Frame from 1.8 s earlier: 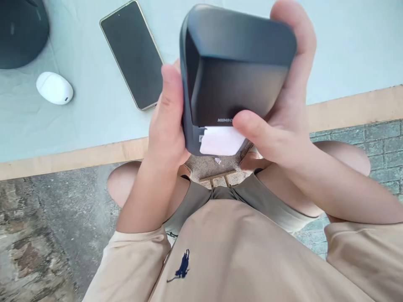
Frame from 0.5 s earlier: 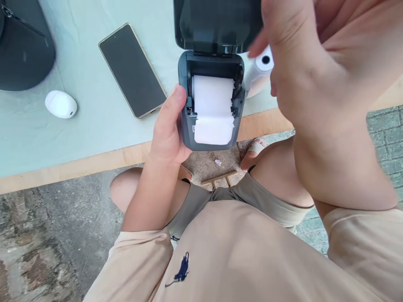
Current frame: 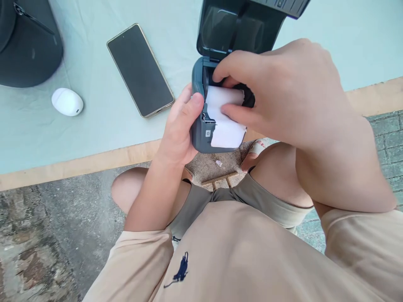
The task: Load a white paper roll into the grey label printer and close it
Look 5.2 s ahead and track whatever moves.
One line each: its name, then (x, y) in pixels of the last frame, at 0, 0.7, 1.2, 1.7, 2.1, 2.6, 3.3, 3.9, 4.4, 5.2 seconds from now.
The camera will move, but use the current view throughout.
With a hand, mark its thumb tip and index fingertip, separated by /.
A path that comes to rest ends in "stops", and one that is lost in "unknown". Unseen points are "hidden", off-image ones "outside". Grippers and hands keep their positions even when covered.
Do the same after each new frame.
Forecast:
grey label printer: (217, 92) (216, 87) (218, 85) (215, 87) (218, 84) (207, 75) (220, 82) (212, 100) (215, 98) (226, 79)
thin white paper roll with wide black core: (224, 102) (368, 15) (331, 30) stops
thick white paper roll with narrow core: (269, 71) (269, 71) (269, 71) (282, 48) (231, 78) (208, 101) (220, 106) hidden hidden (222, 97)
left hand: (199, 87)/(217, 77) (180, 75)/(220, 80) (185, 73)/(219, 80) (183, 75)/(219, 82) (199, 82)/(214, 83) (193, 86)/(206, 82) (218, 111)/(205, 75) (202, 95)/(205, 78) (176, 76)/(203, 72) (201, 82)/(216, 74)
right hand: (233, 108)/(222, 85) (324, 43)/(347, 15) (298, 73)/(327, 2) (264, 72)/outside (233, 89)/(230, 68) (223, 119)/(225, 113) (287, 40)/outside (222, 104)/(218, 59) (231, 110)/(218, 47) (235, 92)/(228, 82)

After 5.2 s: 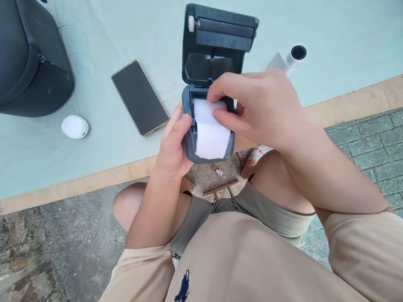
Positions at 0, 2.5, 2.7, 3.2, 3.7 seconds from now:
grey label printer: (211, 102) (207, 100) (207, 102) (205, 103) (203, 101)
thin white paper roll with wide black core: (292, 60) (229, 94) (210, 115) (209, 110) (201, 113)
left hand: (189, 107)/(203, 98) (184, 102)/(203, 94) (181, 105)/(200, 102) (185, 104)/(197, 96) (185, 106)/(192, 97)
right hand: (221, 111)/(215, 103) (264, 94)/(234, 76) (226, 118)/(212, 108) (226, 114)/(216, 112) (212, 117)/(211, 123)

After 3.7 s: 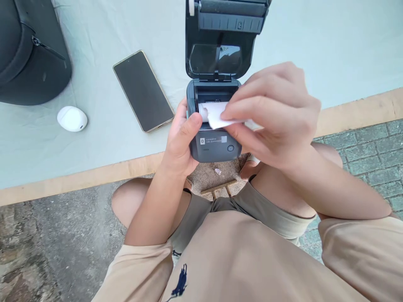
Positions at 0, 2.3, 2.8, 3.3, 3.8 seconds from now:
grey label printer: (215, 101) (217, 123) (216, 119) (221, 122) (225, 119)
left hand: (197, 105)/(204, 96) (219, 133)/(206, 97) (216, 126)/(206, 90) (183, 99)/(212, 103) (181, 97)/(212, 97)
right hand: (225, 118)/(222, 123) (235, 128)/(242, 63) (339, 63)/(289, 131) (250, 125)/(241, 95) (245, 131)/(247, 87)

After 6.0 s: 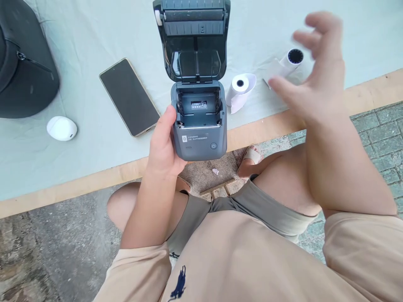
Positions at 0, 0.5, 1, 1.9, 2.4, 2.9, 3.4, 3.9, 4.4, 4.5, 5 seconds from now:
grey label printer: (198, 99) (200, 99) (201, 102) (197, 101) (195, 101) (202, 110) (200, 118) (198, 123) (194, 118) (196, 116) (196, 112)
thick white paper roll with narrow core: (239, 91) (238, 88) (228, 95) (198, 123) (197, 123) (203, 124) hidden hidden hidden hidden (199, 125)
left hand: (167, 102)/(199, 101) (167, 100)/(199, 101) (187, 110)/(193, 97) (190, 118)/(189, 102) (195, 123)/(189, 100) (203, 132)/(194, 104) (202, 136)/(194, 109) (193, 124)/(193, 101) (161, 98)/(190, 98) (161, 98)/(187, 100) (161, 96)/(192, 94)
right hand: (276, 81)/(302, 22) (229, 99)/(229, 71) (234, 110)/(228, 80) (204, 145)/(206, 140) (210, 133)/(209, 116) (223, 106)/(214, 70) (217, 124)/(208, 101) (208, 132)/(201, 95) (229, 103)/(223, 75) (225, 113)/(219, 78) (210, 104)/(214, 62)

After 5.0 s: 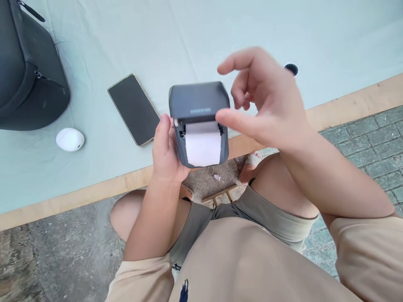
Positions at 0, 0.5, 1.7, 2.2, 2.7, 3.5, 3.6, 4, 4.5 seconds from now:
grey label printer: (200, 122) (201, 111) (198, 109) (199, 109) (202, 108) (197, 112) (199, 113) (202, 116) (206, 119)
thin white paper roll with wide black core: (290, 70) (290, 70) (290, 70) (287, 72) (228, 93) (199, 128) (202, 129) (206, 131) (209, 133)
thick white paper roll with narrow core: (203, 134) (202, 121) (243, 92) stops
left hand: (166, 109)/(196, 106) (177, 113)/(195, 110) (169, 110)/(197, 101) (170, 110)/(198, 105) (180, 113)/(195, 107) (196, 129)/(192, 111) (198, 130)/(194, 112) (206, 144)/(190, 106) (208, 141)/(190, 101)
right hand: (214, 116)/(216, 78) (214, 118)/(208, 112) (243, 106)/(251, 65) (268, 84)/(289, 38) (237, 113)/(234, 66) (207, 149)/(206, 140) (213, 138)/(212, 131) (232, 111)/(222, 51) (231, 111)/(216, 95)

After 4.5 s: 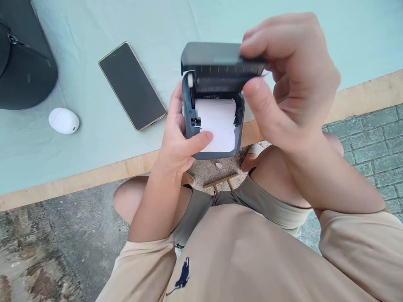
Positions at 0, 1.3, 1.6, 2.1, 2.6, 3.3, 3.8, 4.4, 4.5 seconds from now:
grey label printer: (214, 99) (214, 115) (213, 115) (215, 117) (219, 101) (217, 100) (215, 94) stops
thin white paper roll with wide black core: (216, 117) hidden hidden hidden (220, 112) (352, 51) (333, 34) (307, 50) (307, 50)
thick white paper roll with narrow core: (261, 66) (261, 66) (261, 66) (261, 66) (261, 66) (261, 66) (261, 66) (251, 73) (252, 73)
left hand: (215, 127)/(195, 78) (178, 94)/(207, 91) (177, 93)/(202, 91) (178, 94)/(199, 90) (196, 107)/(209, 88) (195, 102)/(210, 90) (186, 94)/(207, 96) (183, 97)/(204, 88) (184, 100)/(204, 90)
right hand: (247, 89)/(230, 66) (239, 120)/(227, 96) (233, 129)/(226, 97) (230, 137)/(219, 97) (260, 81)/(252, 38) (379, 12)/outside (297, 71)/(314, 34) (250, 93)/(243, 58) (248, 91)/(241, 54)

